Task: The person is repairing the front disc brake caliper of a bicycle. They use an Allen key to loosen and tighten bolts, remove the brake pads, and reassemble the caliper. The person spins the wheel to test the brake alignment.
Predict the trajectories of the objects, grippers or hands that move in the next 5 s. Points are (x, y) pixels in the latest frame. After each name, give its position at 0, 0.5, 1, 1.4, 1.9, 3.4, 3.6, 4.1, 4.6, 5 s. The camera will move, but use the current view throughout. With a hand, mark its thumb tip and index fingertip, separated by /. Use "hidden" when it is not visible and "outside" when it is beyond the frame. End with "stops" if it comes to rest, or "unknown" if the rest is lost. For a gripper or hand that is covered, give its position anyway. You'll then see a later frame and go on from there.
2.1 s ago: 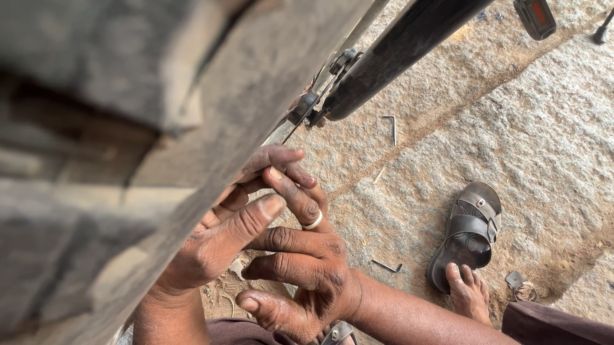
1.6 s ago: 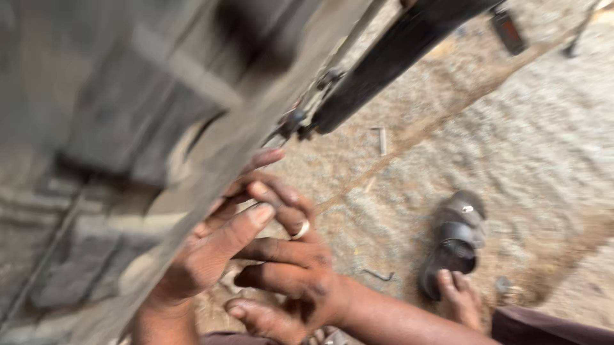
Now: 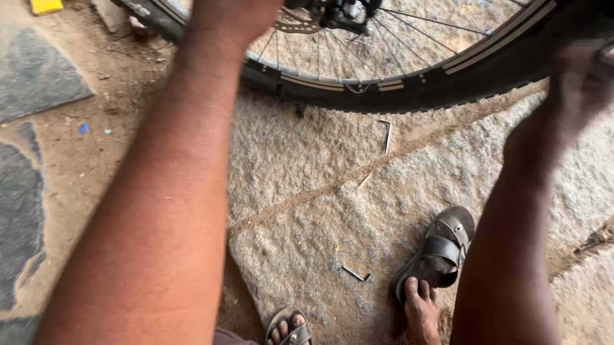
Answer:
dark Allen key: (355, 274) (355, 274) (355, 274) hidden hidden (191, 200) (226, 181) (238, 199) (240, 211) (243, 202)
bicycle front wheel with fat black tire: (355, 43) (386, 64) outside stops
right hand: (559, 71)/(610, 44) (523, 88)/(585, 69) (343, 248)/(348, 244) (356, 267)/(359, 267) (302, 57)/(302, 67) (363, 176)/(352, 173) (354, 170)/(350, 169) (384, 193)/(377, 196) (395, 189)/(390, 194) (401, 187)/(393, 191)

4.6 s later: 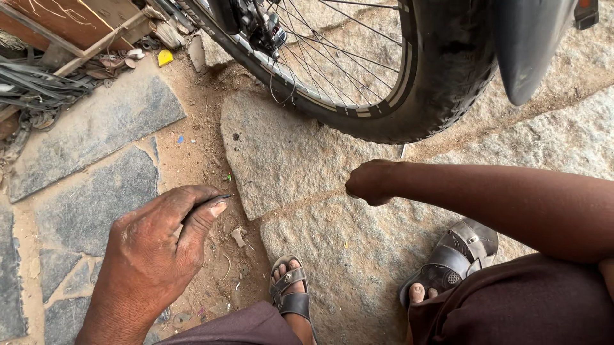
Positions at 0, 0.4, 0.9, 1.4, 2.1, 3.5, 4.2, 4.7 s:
dark Allen key: (218, 198) (219, 191) (256, 122) (288, 62) (338, 60) hidden hidden (351, 32)
left hand: (221, 210)/(214, 196) (221, 205)/(213, 193) (192, 76)/(195, 73) (227, 67)/(226, 73) (227, 48)/(232, 59) (256, 55)/(249, 56) (253, 44)/(250, 53) (252, 39)/(246, 60)
right hand: (374, 191)/(369, 195) (378, 189)/(373, 192) (372, 188)/(362, 190) (373, 206)/(370, 198) (293, 161)/(295, 159) (259, 90)/(263, 95) (261, 82)/(267, 83) (256, 65)/(253, 77)

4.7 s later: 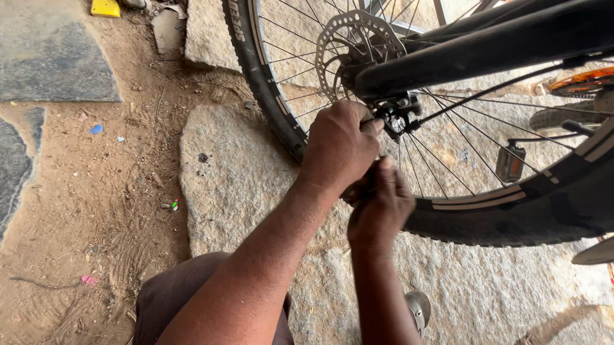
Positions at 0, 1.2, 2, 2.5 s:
dark Allen key: (369, 119) (342, 138) (369, 152) (375, 154)
left hand: (377, 125)/(364, 141) (327, 157)/(319, 156) (368, 158)/(366, 161) (356, 124)/(357, 123)
right hand: (386, 158)/(372, 164) (384, 142)/(387, 143) (379, 170)/(376, 166) (517, 120)/(516, 132)

